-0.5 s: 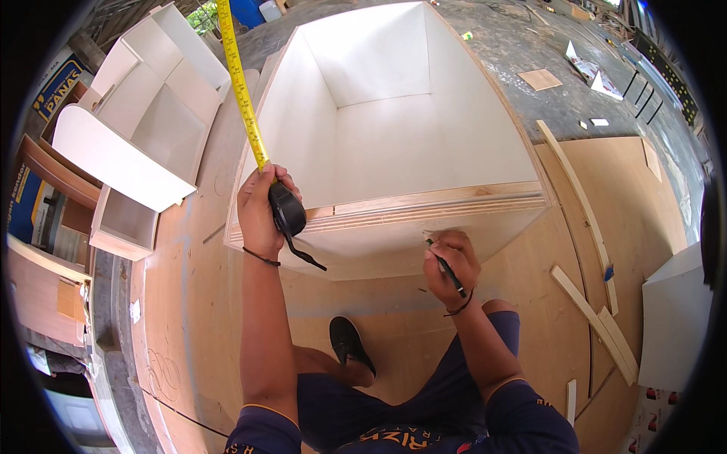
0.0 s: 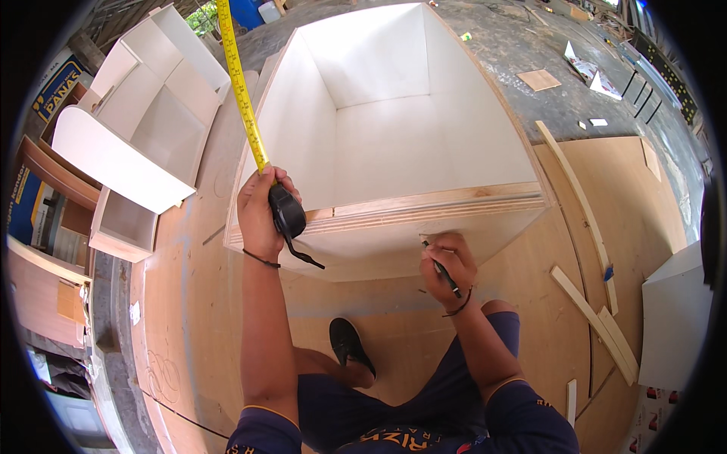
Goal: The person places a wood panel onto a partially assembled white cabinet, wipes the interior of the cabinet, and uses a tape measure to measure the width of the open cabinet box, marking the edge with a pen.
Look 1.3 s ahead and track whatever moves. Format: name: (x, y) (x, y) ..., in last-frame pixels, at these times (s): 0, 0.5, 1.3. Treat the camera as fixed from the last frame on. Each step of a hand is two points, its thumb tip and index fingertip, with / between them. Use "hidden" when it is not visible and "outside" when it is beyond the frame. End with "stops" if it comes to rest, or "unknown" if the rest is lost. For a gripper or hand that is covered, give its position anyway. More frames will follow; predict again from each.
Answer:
black pen: (443, 270) (427, 275) (522, 261)
right hand: (432, 253)/(435, 251) (420, 259)/(421, 258) (514, 237)/(516, 222)

